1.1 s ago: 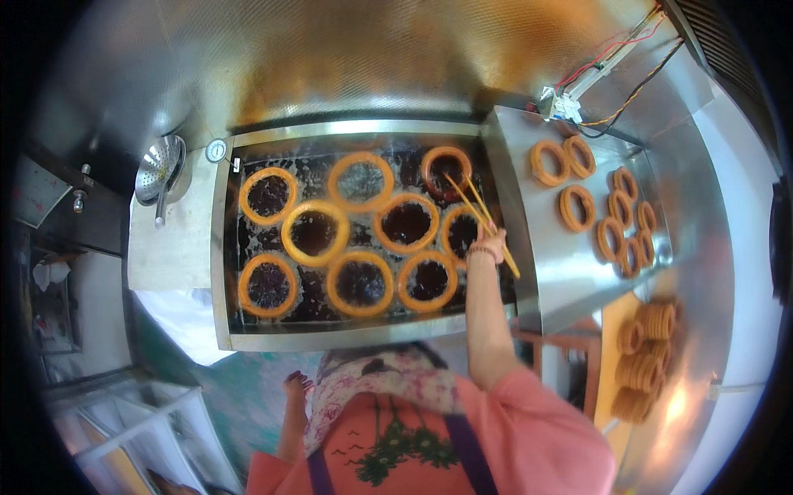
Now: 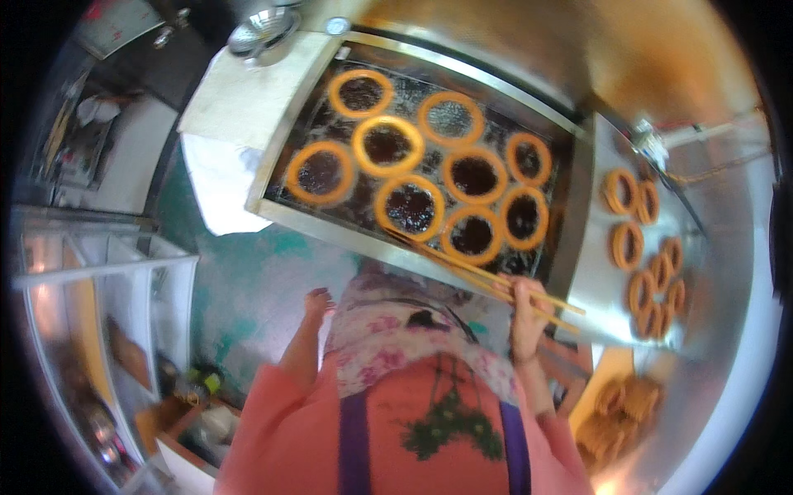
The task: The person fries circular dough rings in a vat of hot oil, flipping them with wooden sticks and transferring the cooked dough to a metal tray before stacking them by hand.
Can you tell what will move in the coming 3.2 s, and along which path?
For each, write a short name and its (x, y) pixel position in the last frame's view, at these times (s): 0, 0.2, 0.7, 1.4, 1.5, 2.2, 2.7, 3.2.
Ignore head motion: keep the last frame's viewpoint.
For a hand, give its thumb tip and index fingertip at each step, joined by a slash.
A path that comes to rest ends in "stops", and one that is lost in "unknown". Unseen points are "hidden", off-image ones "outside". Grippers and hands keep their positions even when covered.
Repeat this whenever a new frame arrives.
pair of long wooden chopsticks: (483, 276) (495, 292) (529, 299) (562, 322) (561, 314) (555, 302) (573, 284) (573, 284)
left hand: (326, 294)/(327, 288) (323, 301)/(322, 294) (322, 288)/(319, 288) (424, 260)/(423, 262) (432, 266)/(432, 268) (573, 333)/(580, 323) (601, 340)/(603, 329) (620, 368)/(620, 359)
right hand: (517, 287)/(512, 287) (516, 292)/(512, 292) (564, 330)/(556, 325) (574, 345)/(577, 339) (563, 342)/(574, 335) (552, 343)/(563, 331) (576, 411)/(584, 406) (575, 420)/(577, 420)

